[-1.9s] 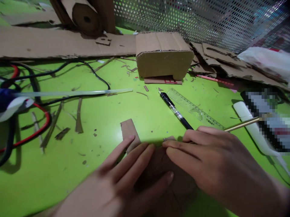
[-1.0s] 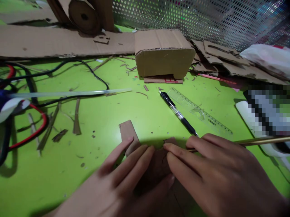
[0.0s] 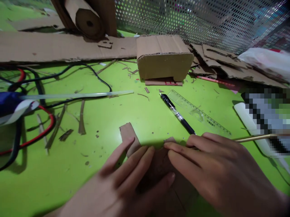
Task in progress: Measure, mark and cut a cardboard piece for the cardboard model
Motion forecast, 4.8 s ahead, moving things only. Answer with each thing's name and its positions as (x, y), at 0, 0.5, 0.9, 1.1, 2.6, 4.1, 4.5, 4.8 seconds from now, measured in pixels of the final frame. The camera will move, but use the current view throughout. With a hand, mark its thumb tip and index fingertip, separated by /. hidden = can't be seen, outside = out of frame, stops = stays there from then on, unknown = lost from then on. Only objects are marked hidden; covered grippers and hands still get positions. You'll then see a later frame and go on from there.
notched cardboard piece with pen markings: (160, 172) (160, 173) (160, 174) (160, 177) (164, 186) (166, 187) (165, 188) (165, 191)
gold craft knife: (242, 140) (242, 139) (246, 148) (239, 140) (226, 131) (231, 132) (233, 138) (238, 146)
left hand: (155, 202)/(175, 173) (152, 203)/(177, 171) (159, 204)/(177, 170) (155, 199)/(170, 170) (164, 201)/(165, 172) (159, 199)/(162, 173) unknown
right hand: (180, 152)/(166, 155) (181, 150)/(166, 154) (180, 159)/(167, 155) (177, 153)/(164, 157) (173, 156)/(165, 165) (176, 150)/(167, 165) (176, 156)/(163, 160) (176, 160)/(167, 169)

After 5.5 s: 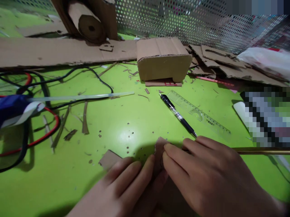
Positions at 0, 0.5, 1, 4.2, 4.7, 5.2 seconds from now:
notched cardboard piece with pen markings: (166, 188) (166, 188) (168, 187) (144, 174) stops
gold craft knife: (242, 151) (246, 152) (246, 150) (234, 122) (214, 115) (214, 115)
right hand: (177, 160)/(166, 164) (176, 157)/(165, 164) (178, 155)/(170, 169) (191, 111)/(182, 114) unknown

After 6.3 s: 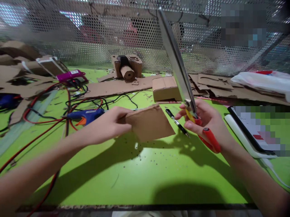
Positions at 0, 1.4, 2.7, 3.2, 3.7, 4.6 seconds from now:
notched cardboard piece with pen markings: (149, 123) (147, 158) (150, 159) (142, 158) (133, 150) (148, 154)
scissors with red and yellow handles: (191, 110) (194, 149) (186, 148) (182, 117) (167, 114) (162, 111)
left hand: (130, 127)/(130, 130) (151, 155)/(155, 145) (153, 155)/(154, 146) (148, 131)/(144, 138) (140, 121)/(128, 139) (134, 185)/(129, 196)
right hand: (177, 123)/(179, 109) (193, 167)/(191, 147) (184, 156)/(185, 149) (185, 123)/(180, 112) (166, 123)/(168, 118) (175, 113)/(177, 110)

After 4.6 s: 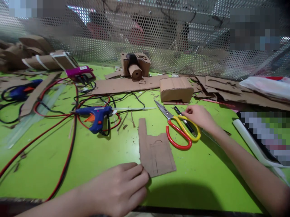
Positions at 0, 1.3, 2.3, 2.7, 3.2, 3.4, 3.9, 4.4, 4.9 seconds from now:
notched cardboard piece with pen markings: (155, 154) (160, 149) (163, 162) (167, 156) (167, 163) (167, 161) (164, 159) (162, 148) (163, 151)
gold craft knife: (210, 125) (210, 125) (211, 150) (217, 141) (209, 128) (212, 139) (215, 137) (218, 133) (214, 132)
black pen: (184, 119) (203, 109) (208, 111) stops
left hand: (145, 186)/(138, 196) (152, 184)/(163, 168) (147, 169)/(158, 159) (153, 165)/(159, 153) (155, 151)/(155, 142) (156, 168)/(151, 141) (169, 146)/(167, 140) (176, 140)/(171, 141) (175, 145)/(170, 143)
right hand: (181, 114)/(183, 111) (201, 111)/(202, 110) (178, 139)/(176, 144) (182, 132)/(180, 134) (181, 143)/(172, 147) (180, 144)/(172, 146) (184, 136)/(177, 137) (184, 136)/(181, 151) (180, 141)/(175, 151)

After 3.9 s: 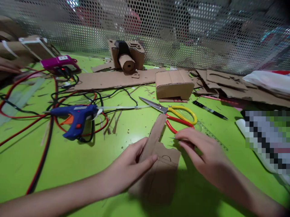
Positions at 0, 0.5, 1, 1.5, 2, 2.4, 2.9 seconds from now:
notched cardboard piece with pen markings: (158, 171) (156, 158) (156, 161) (156, 163) (153, 167) (156, 164) (156, 158)
gold craft knife: (223, 146) (233, 147) (226, 143) (229, 151) (229, 161) (231, 150) (232, 158)
left hand: (164, 155)/(162, 145) (172, 149)/(166, 148) (172, 153)/(165, 149) (169, 149)/(165, 153) (168, 154)/(163, 153) (170, 149)/(166, 148) (167, 146)/(163, 149)
right hand: (182, 141)/(174, 143) (182, 144)/(178, 160) (177, 149)/(171, 159) (183, 152)/(172, 161) (178, 156)/(166, 160) (179, 151)/(169, 156) (182, 152)/(166, 155)

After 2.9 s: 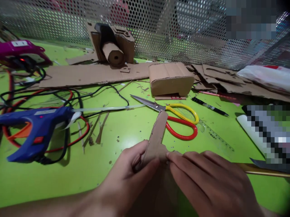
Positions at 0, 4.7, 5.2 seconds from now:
gold craft knife: (256, 169) (282, 170) (275, 159)
right hand: (194, 169)/(169, 168) (209, 163)/(181, 169) (204, 153)/(184, 164)

